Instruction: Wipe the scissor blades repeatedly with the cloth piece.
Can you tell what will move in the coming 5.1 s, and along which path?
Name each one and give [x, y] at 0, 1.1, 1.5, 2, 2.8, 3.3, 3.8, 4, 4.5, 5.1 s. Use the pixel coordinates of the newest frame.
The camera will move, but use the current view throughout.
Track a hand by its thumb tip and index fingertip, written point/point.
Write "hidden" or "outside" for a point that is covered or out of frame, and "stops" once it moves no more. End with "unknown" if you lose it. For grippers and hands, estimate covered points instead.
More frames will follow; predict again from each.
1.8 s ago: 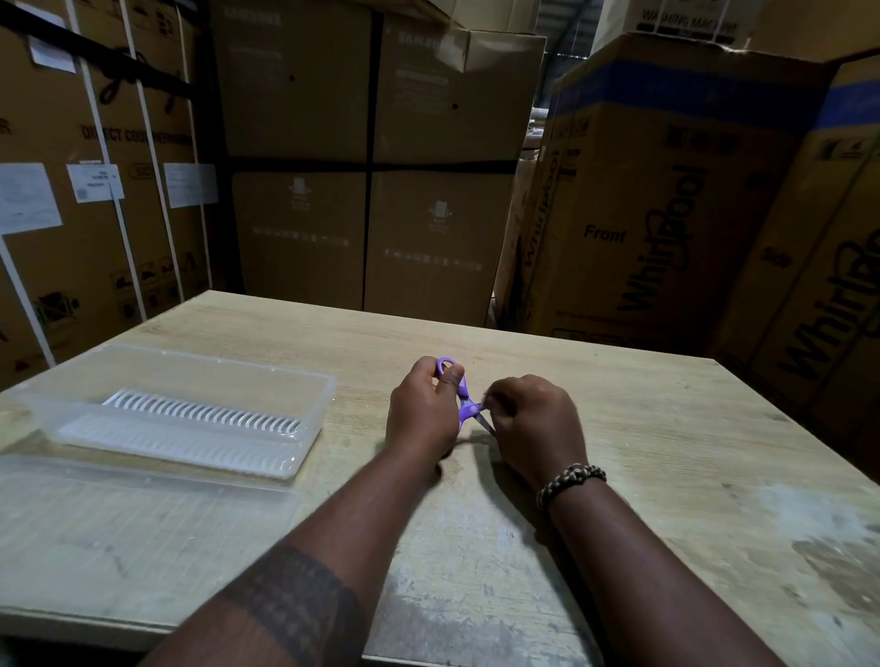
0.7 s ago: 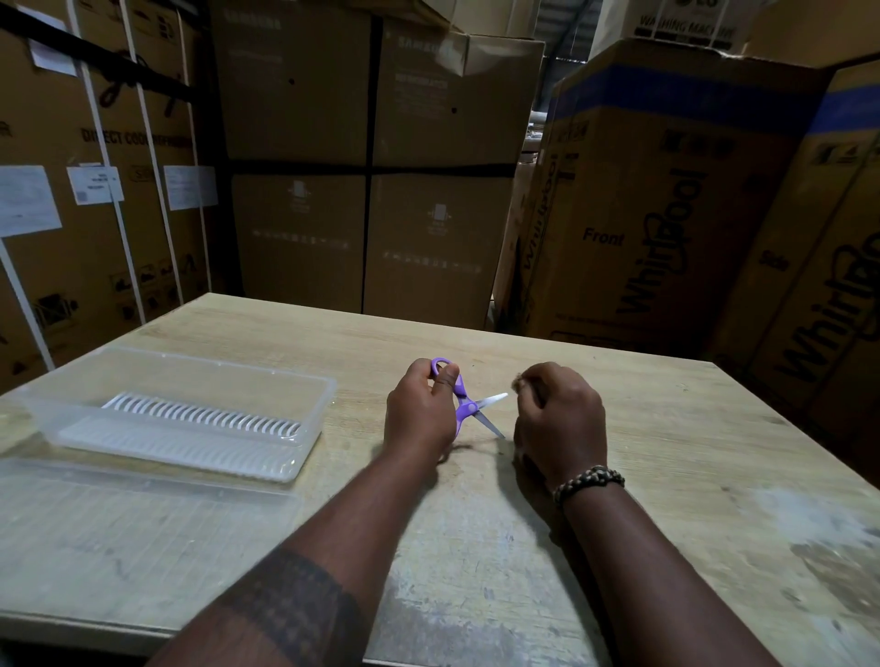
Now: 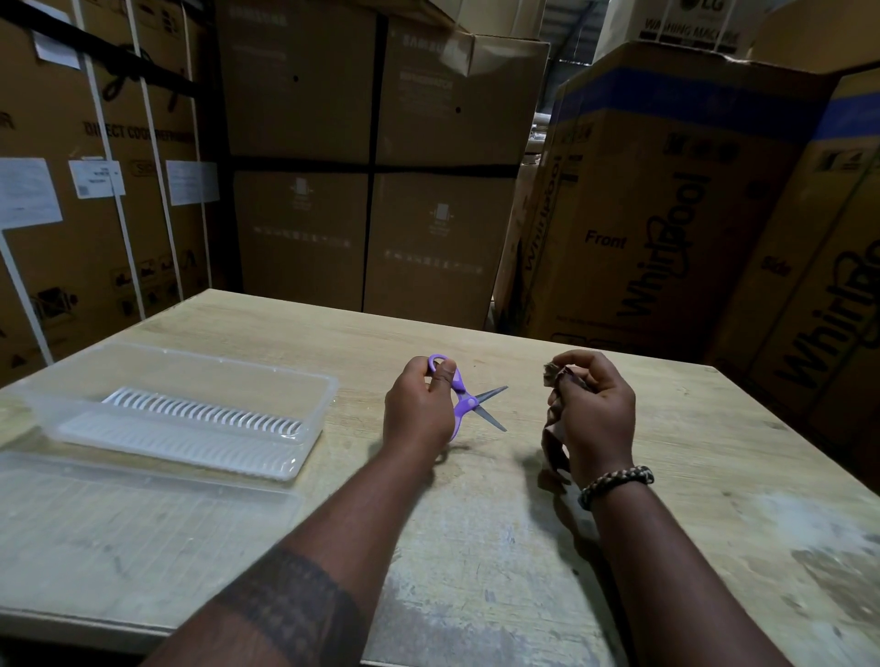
small brownish cloth piece: [555, 399] [513, 398] [483, 405] [492, 404] [507, 399] [502, 399] [468, 402] [473, 408] [463, 407] [463, 400]
right hand: [566, 380]/[553, 365] [508, 403]/[503, 388] [494, 412]/[478, 402] [511, 411]/[498, 409] [527, 409]/[509, 404] [523, 409]/[508, 403] [475, 404]/[478, 413] [481, 409]/[484, 420] [482, 425]/[472, 423] [484, 414]/[474, 415]

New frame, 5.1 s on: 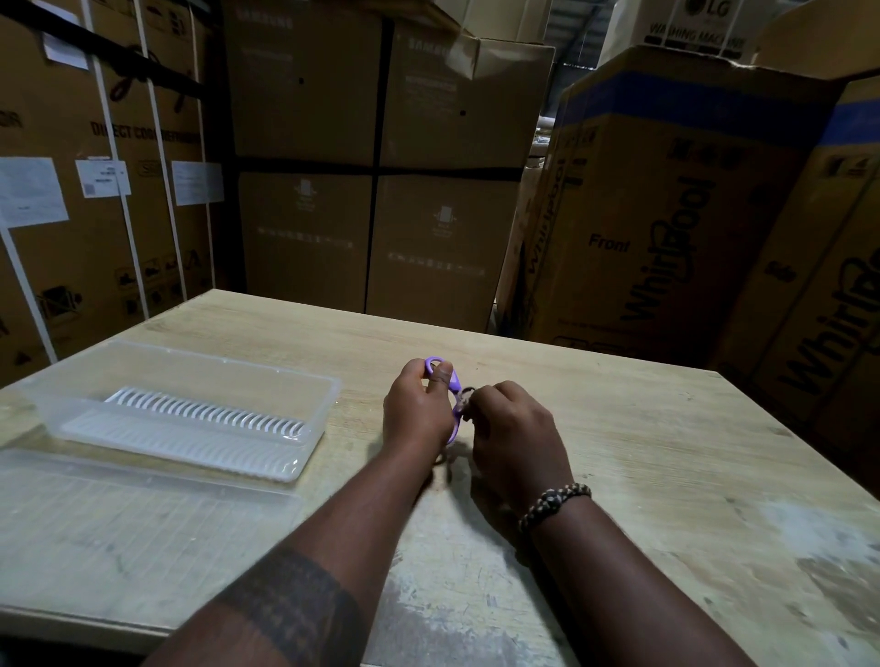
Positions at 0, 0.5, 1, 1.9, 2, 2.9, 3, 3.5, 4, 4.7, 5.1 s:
purple-handled scissors: [457, 400] [465, 406] [472, 411] [464, 410] stops
small brownish cloth piece: [466, 403] [511, 396] [525, 411] [474, 416] [476, 414] [504, 419] [511, 407] [500, 429] [477, 422] [481, 420] [499, 389]
left hand: [438, 359]/[447, 380] [441, 359]/[453, 382] [453, 358]/[462, 388] [456, 360]/[460, 387] [455, 360]/[460, 385] [438, 357]/[452, 379] stops
right hand: [487, 417]/[477, 417] [530, 407]/[519, 406] [545, 414]/[530, 412] [498, 415]/[479, 417] [505, 417]/[486, 415] [518, 412]/[520, 419] [521, 405]/[520, 410] [509, 427]/[514, 430] [489, 422]/[486, 423] [493, 421]/[483, 414] [514, 398]/[513, 402]

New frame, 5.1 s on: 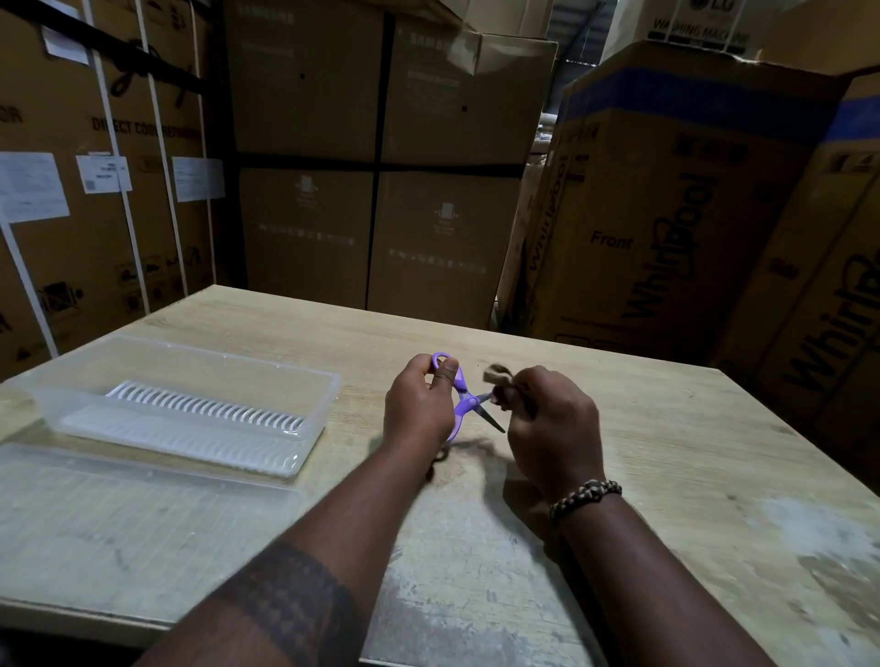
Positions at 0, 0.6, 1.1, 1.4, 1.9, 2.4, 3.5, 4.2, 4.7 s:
small brownish cloth piece: [500, 385] [475, 422] [498, 403] [488, 407] [499, 407] [483, 412] [504, 409] [494, 416] [482, 415]
right hand: [515, 395]/[514, 398] [482, 424]/[471, 420] [516, 409]/[494, 402] [490, 407]/[493, 402] [514, 402]/[505, 405] [484, 409]/[478, 407] [502, 408]/[504, 414] [508, 404]/[497, 405] [504, 424]/[481, 422]

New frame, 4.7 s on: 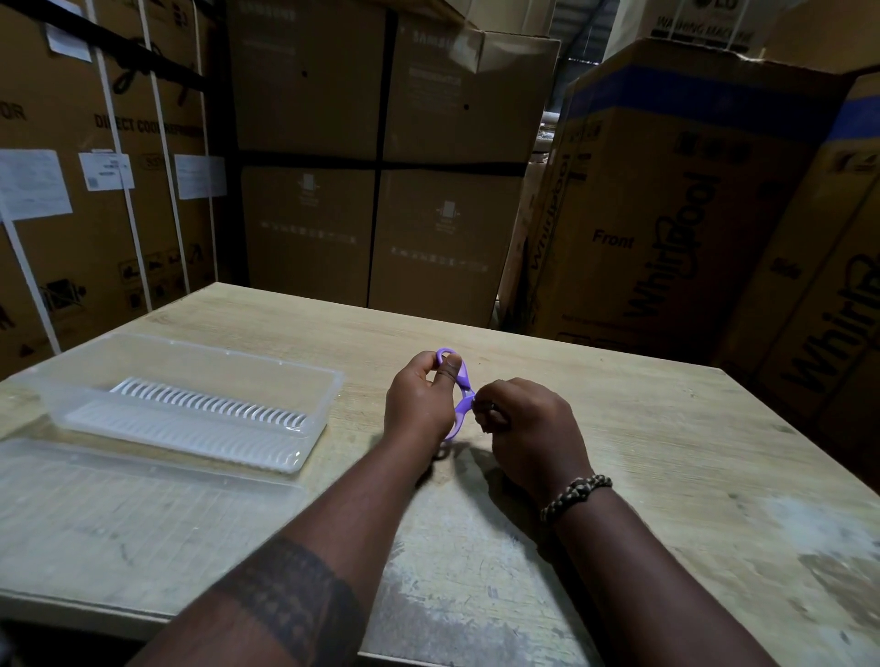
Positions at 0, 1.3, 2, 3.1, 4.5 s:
purple-handled scissors: [466, 400] [465, 396] [468, 391] [490, 398] [488, 402]
small brownish cloth piece: [484, 413] [518, 415] [524, 467] [527, 477] [527, 477]
left hand: [451, 348]/[459, 376] [446, 348]/[457, 373] [447, 342]/[458, 369] [476, 343]/[481, 361] [453, 351]/[489, 405]
right hand: [506, 421]/[483, 420] [527, 413]/[518, 416] [541, 415]/[527, 415] [495, 410]/[494, 409] [501, 408]/[507, 402]

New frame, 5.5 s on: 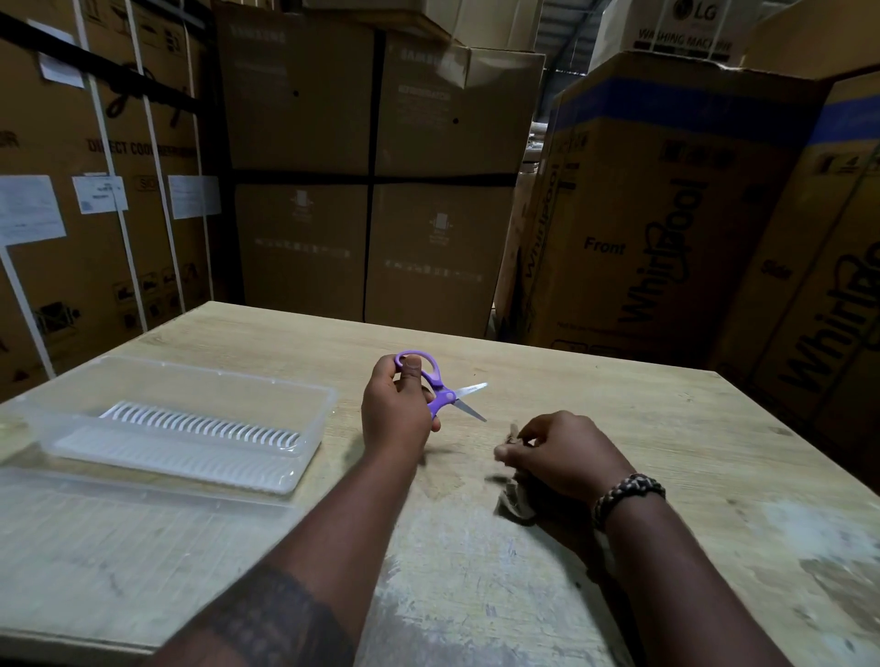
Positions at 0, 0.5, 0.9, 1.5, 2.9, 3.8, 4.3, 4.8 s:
purple-handled scissors: [443, 396] [447, 404] [455, 413] [461, 413] [460, 418] [451, 409] [449, 407] [445, 403]
small brownish cloth piece: [518, 484] [514, 459] [497, 431] [481, 423] [506, 420] [525, 443] [465, 419] [507, 452]
left hand: [405, 353]/[417, 369] [412, 362]/[420, 382] [428, 360]/[428, 389] [440, 361]/[437, 387] [438, 363]/[439, 389] [424, 358]/[426, 385] [418, 359]/[421, 379] [410, 356]/[414, 376]
right hand: [493, 451]/[517, 451] [535, 431]/[505, 418] [488, 407]/[491, 397] [480, 413]/[475, 417] [520, 417]/[509, 422] [526, 404]/[525, 400] [475, 427]/[471, 434] [499, 423]/[501, 424]

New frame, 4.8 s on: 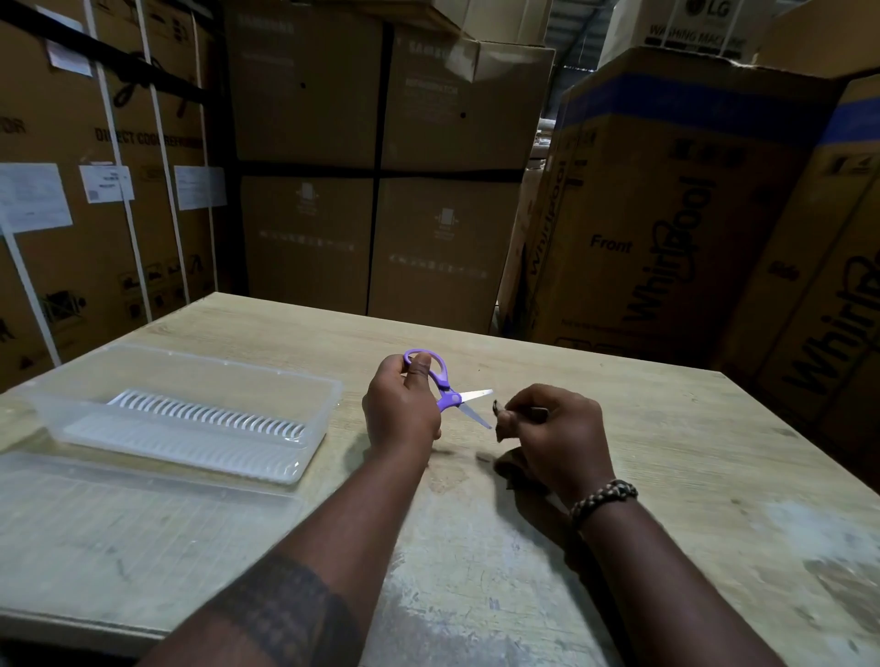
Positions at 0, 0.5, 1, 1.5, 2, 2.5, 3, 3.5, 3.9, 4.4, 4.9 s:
small brownish cloth piece: [512, 447] [469, 402] [469, 400] [478, 400] [488, 400] [468, 388] hidden hidden hidden hidden [521, 461]
right hand: [504, 419]/[506, 419] [461, 415]/[471, 421] [475, 411]/[475, 420] [489, 432]/[482, 443] [500, 419]/[502, 431] [475, 417]/[466, 414] [480, 414]/[470, 415] [486, 421]/[474, 428] [474, 409]/[475, 418] [492, 438]/[489, 440] [519, 399]/[504, 382]

